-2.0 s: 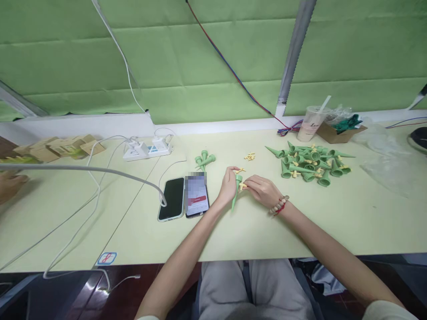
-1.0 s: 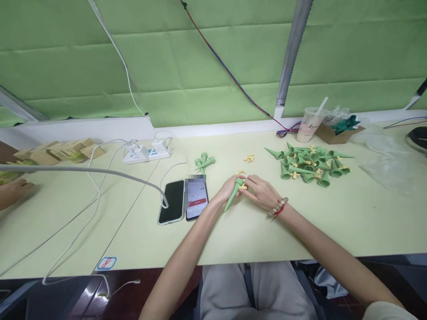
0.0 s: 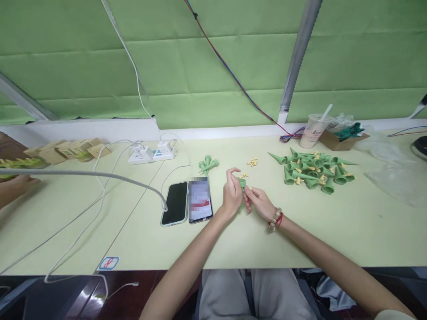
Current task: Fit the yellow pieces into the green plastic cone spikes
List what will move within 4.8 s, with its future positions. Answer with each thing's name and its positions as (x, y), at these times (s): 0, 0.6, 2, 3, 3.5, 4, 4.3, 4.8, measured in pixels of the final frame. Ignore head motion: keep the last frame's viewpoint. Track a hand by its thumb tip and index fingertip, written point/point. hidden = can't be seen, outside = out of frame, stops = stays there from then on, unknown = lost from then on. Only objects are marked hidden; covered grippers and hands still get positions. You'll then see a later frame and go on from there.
green plastic cone spike: (242, 185) (231, 186) (238, 183) (238, 183) (237, 189) (237, 188) (241, 188) (241, 190)
small yellow plastic piece: (242, 188) (236, 180) (242, 185) (244, 184) (241, 185) (241, 185) (243, 188) (245, 189)
small yellow plastic piece: (244, 176) (242, 175) (245, 181) stops
left hand: (235, 175)/(239, 172) (218, 169)/(225, 169) (230, 174)/(236, 175) (231, 174)/(235, 172) (230, 174)/(234, 171) (232, 173)/(238, 173) (237, 175)/(242, 176) (236, 170)/(244, 180)
right hand: (246, 186)/(246, 202) (243, 175)/(240, 176) (246, 178)/(246, 193) (245, 180)/(246, 196) (242, 186)/(247, 193) (245, 183)/(249, 194) (245, 180)/(251, 194) (244, 185)/(248, 193)

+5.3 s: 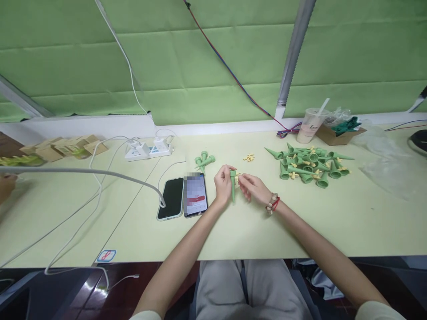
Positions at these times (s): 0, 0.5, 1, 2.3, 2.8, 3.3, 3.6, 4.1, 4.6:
green plastic cone spike: (233, 182) (235, 179) (231, 175) (249, 162) (338, 164) hidden hidden hidden hidden
green plastic cone spike: hidden hidden hidden hidden hidden (200, 159) (202, 158) (235, 162) (242, 179)
small yellow plastic piece: (237, 181) (238, 181) hidden (248, 157) (343, 165) hidden hidden hidden hidden
small yellow plastic piece: hidden hidden hidden hidden (236, 174) (236, 174) (233, 175) (250, 167) (250, 167)
left hand: (228, 166)/(236, 172) (229, 166)/(236, 174) (239, 169)/(238, 173) (237, 171)/(234, 162) (225, 170)/(222, 164) (208, 160)/(213, 154) (209, 164)/(215, 162) (237, 161)/(228, 151) (244, 173)/(242, 164)
right hand: (239, 177)/(240, 186) (234, 185)/(237, 183) (240, 181)/(240, 186) (256, 163)/(256, 159) (337, 165)/(335, 164) (272, 163)/(267, 161) (235, 174)/(231, 175) (257, 157)/(250, 153) (253, 155)/(250, 154)

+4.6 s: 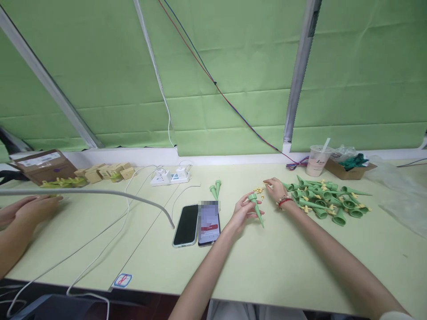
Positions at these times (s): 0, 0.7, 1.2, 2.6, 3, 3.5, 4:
small yellow plastic piece: (265, 186) (264, 196) (262, 201) (258, 203) (260, 206) (262, 208) (256, 214)
left hand: (258, 202)/(255, 193) (261, 205)/(254, 189) (261, 208)/(259, 191) (254, 198)/(257, 201) (255, 199)/(257, 199) (260, 203)/(260, 197) (255, 201)/(257, 208)
right hand: (266, 185)/(263, 183) (263, 197)/(262, 194) (262, 200)/(261, 199) (259, 205)/(259, 202) (261, 206)/(258, 207) (260, 204)/(262, 212) (253, 208)/(260, 221)

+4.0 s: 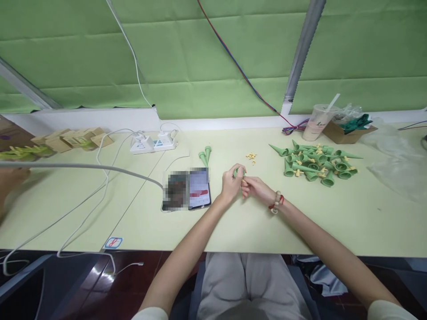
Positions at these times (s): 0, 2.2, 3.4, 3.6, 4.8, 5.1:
right hand: (242, 175)/(248, 188) (245, 175)/(248, 185) (240, 182)/(242, 179) (240, 181)/(243, 183) (240, 179)/(242, 179) (240, 181)/(241, 178)

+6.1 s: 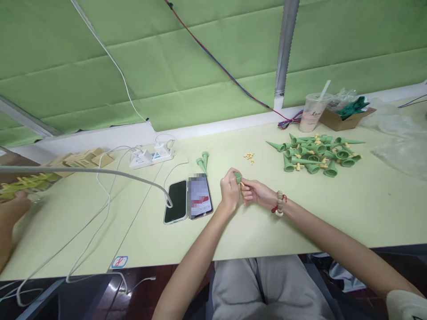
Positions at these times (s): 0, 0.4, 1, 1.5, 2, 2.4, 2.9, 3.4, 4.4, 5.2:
green plastic cone spike: (238, 180) (237, 181) (237, 178) (237, 179) (228, 176) (226, 177) (230, 179) (232, 178) (234, 175) (237, 174)
small yellow plastic piece: (242, 185) (241, 184) hidden hidden (233, 175) (230, 176) (233, 177) (237, 180) (238, 179) (241, 179)
small yellow plastic piece: (252, 162) (252, 162) (252, 162) (252, 162) (246, 161) (242, 161) (240, 175) (239, 180) (239, 177) (244, 178)
left hand: (232, 173)/(240, 178) (230, 173)/(239, 183) (232, 171)/(242, 179) (231, 173)/(239, 184) (220, 169)/(230, 172) (218, 169)/(227, 172) (220, 170)/(231, 172) (226, 170)/(234, 174) (228, 170)/(236, 173) (230, 170)/(238, 174)
right hand: (238, 175)/(248, 189) (241, 181)/(243, 187) (240, 177)/(247, 188) (237, 183)/(245, 194) (250, 163)/(245, 163) (244, 165)/(240, 163) (241, 177)/(240, 174) (239, 174)/(244, 184) (239, 176)/(238, 177) (242, 170)/(242, 184)

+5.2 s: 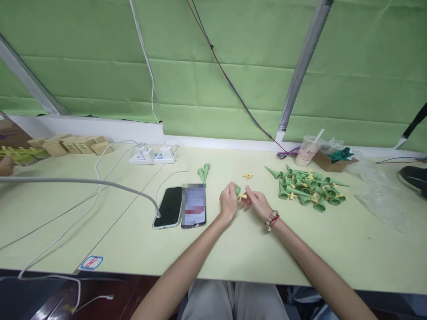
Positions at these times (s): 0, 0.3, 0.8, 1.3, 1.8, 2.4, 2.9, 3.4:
green plastic cone spike: (238, 191) (237, 191) (234, 189) (237, 190) (239, 195) (236, 191) (241, 194) (246, 184)
left hand: (232, 186)/(238, 191) (231, 184)/(237, 189) (229, 183)/(236, 188) (232, 184)/(238, 190) (235, 189)/(240, 194) (233, 183)/(239, 190) (237, 189)/(241, 194) (242, 187)/(240, 178)
right hand: (244, 188)/(241, 202) (242, 189)/(241, 205) (242, 193)/(240, 201) (241, 194)/(244, 206) (241, 192)/(246, 208) (243, 195)/(243, 204) (244, 190)/(248, 208) (245, 185)/(242, 180)

